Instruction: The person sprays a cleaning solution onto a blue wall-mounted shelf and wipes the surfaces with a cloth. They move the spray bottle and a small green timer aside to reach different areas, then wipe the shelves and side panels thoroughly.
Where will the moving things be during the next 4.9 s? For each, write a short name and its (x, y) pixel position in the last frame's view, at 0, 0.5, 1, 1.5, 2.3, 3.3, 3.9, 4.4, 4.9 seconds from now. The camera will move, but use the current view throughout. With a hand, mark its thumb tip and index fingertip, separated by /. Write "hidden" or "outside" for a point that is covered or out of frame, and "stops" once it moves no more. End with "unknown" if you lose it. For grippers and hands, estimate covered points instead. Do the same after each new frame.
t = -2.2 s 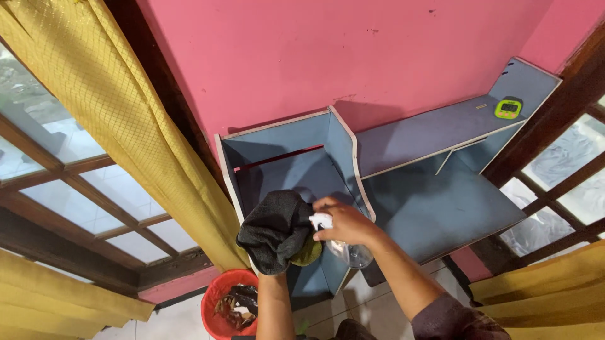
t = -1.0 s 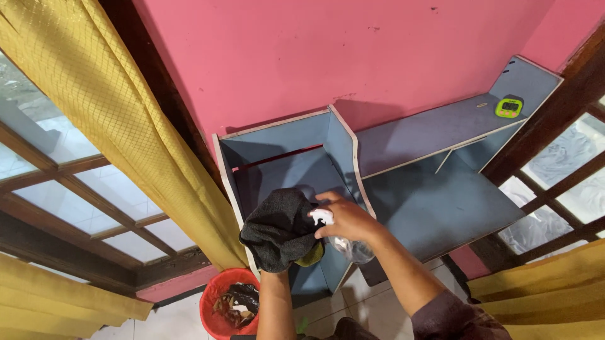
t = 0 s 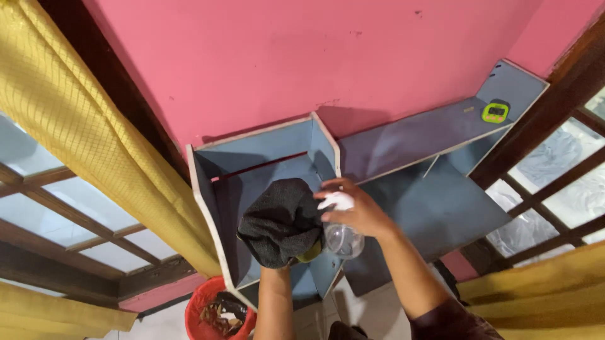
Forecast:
dark grey and olive cloth: (281, 223) (303, 203) (300, 214) (275, 204) (291, 215) (288, 220) (296, 224) (275, 223) (289, 228)
clear spray bottle with white trigger: (342, 229) (375, 149) (370, 151) stops
left hand: (281, 226)/(270, 202) (300, 203)/(292, 185) (299, 202)/(292, 189) (279, 203)/(280, 195) (276, 228)/(264, 212) (273, 224)/(256, 214) (229, 236)/(227, 225) (227, 243)/(216, 228) (221, 242)/(214, 226)
right hand: (323, 220)/(323, 190) (367, 130)/(375, 115) (372, 138)/(399, 110) (303, 225)/(305, 204) (280, 226)/(281, 194) (276, 236)/(269, 204) (282, 231)/(282, 201) (258, 228)/(254, 201) (274, 236)/(274, 213)

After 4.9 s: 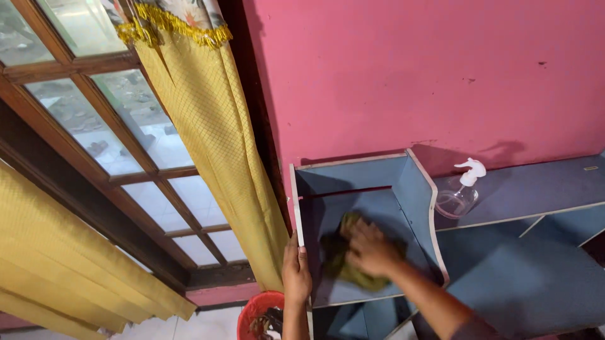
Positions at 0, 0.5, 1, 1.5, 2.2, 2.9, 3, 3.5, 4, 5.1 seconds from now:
dark grey and olive cloth: (359, 251) (346, 275) (360, 267) (352, 288) (373, 271) (349, 260) (349, 252) (315, 253) (318, 246) (323, 270)
left hand: (301, 246)/(295, 230) (301, 248)/(297, 232) (304, 254)/(296, 239) (302, 263)/(298, 250) (299, 289)/(292, 279) (291, 272)/(300, 271) (290, 269)/(299, 264) (278, 256)/(291, 233) (271, 252)/(290, 229) (271, 252)/(293, 233)
right hand: (344, 255)/(347, 232) (331, 282)/(331, 249) (345, 264)/(353, 235) (333, 290)/(337, 257) (358, 275)/(358, 239) (357, 238)/(354, 239) (364, 232)/(362, 227) (312, 244)/(315, 227) (310, 233)/(309, 222) (321, 263)/(313, 250)

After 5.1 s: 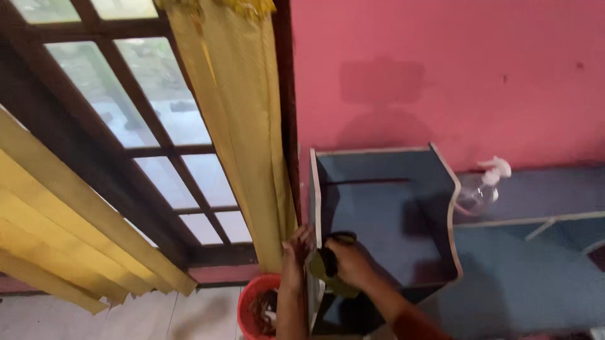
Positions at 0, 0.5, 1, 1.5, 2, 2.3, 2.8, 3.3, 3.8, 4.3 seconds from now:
dark grey and olive cloth: (333, 267) (365, 225) (349, 245) (352, 248) (358, 257) (405, 236) (388, 240) (406, 273) (425, 276) (424, 283)
left hand: (284, 245)/(304, 228) (285, 250)/(306, 232) (317, 250)/(310, 232) (317, 248)/(311, 230) (322, 251)/(313, 235) (324, 255)/(312, 236) (323, 254)/(313, 237) (334, 273)/(324, 253) (370, 282)/(372, 267) (368, 290)/(360, 275)
right hand: (331, 260)/(324, 247) (351, 229)/(361, 219) (327, 247)/(326, 233) (333, 252)/(330, 233) (343, 264)/(341, 241) (380, 232)/(394, 212) (364, 243)/(381, 226) (383, 295)/(385, 273) (416, 285)/(406, 263) (433, 294)/(426, 280)

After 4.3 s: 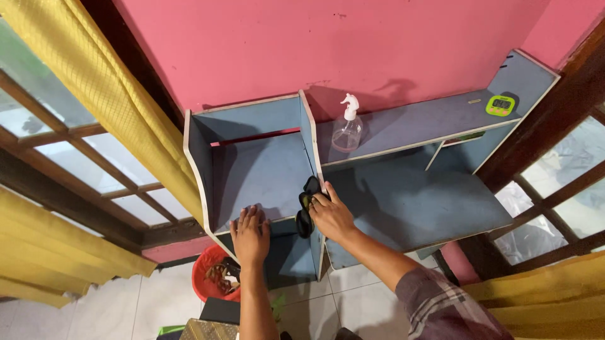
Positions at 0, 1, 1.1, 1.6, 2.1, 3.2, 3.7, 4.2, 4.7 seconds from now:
dark grey and olive cloth: (308, 206) (328, 229) (328, 223) (336, 232) (336, 236) (435, 258) (442, 249) (451, 244) (475, 237)
left hand: (265, 221)/(259, 211) (320, 226)/(320, 220) (314, 225)/(316, 222) (321, 228)/(323, 214) (323, 232)/(322, 217) (410, 235)/(412, 226) (435, 235)/(444, 226) (448, 227)/(459, 221) (474, 228)/(477, 219)
right hand: (315, 213)/(311, 203) (332, 222)/(331, 211) (331, 216)/(330, 211) (337, 219)/(337, 214) (336, 222)/(334, 218) (448, 253)/(443, 248) (437, 242)/(437, 241) (452, 238)/(446, 239) (474, 233)/(462, 233)

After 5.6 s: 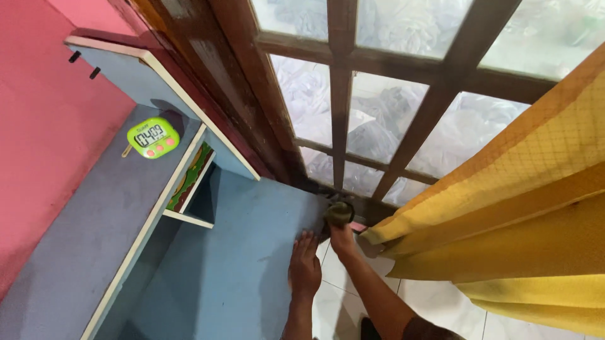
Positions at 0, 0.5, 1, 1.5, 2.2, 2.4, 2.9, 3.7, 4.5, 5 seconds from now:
dark grey and olive cloth: (337, 217) (332, 245) (325, 268) (295, 323) outside outside outside outside outside (280, 311)
left hand: (311, 255)/(315, 236) (310, 252)/(314, 236) (305, 268)/(310, 253) outside/(272, 335) outside outside outside outside outside outside
right hand: (331, 219)/(326, 219) (328, 240)/(324, 234) (317, 276)/(314, 275) (291, 320)/(290, 312) outside outside outside outside outside (265, 307)/(278, 277)

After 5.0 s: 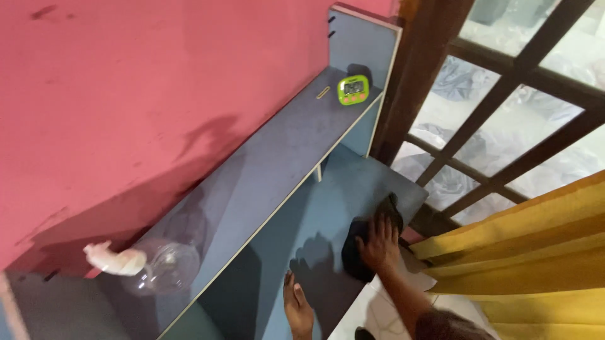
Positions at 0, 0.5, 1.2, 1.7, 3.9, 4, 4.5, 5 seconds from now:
dark grey and olive cloth: (370, 242) (346, 243) (336, 208) (357, 188) (302, 294) (287, 310) (288, 325) (324, 302)
left hand: (295, 282)/(291, 274) (309, 246)/(302, 238) (316, 227)/(309, 222) (337, 213)/(331, 206) unknown
right hand: (358, 235)/(374, 216) (331, 259)/(330, 236) (327, 205)/(330, 182) (347, 190)/(357, 165) (293, 310)/(281, 298) (290, 321)/(280, 306) (290, 323)/(277, 306) (323, 319)/(318, 308)

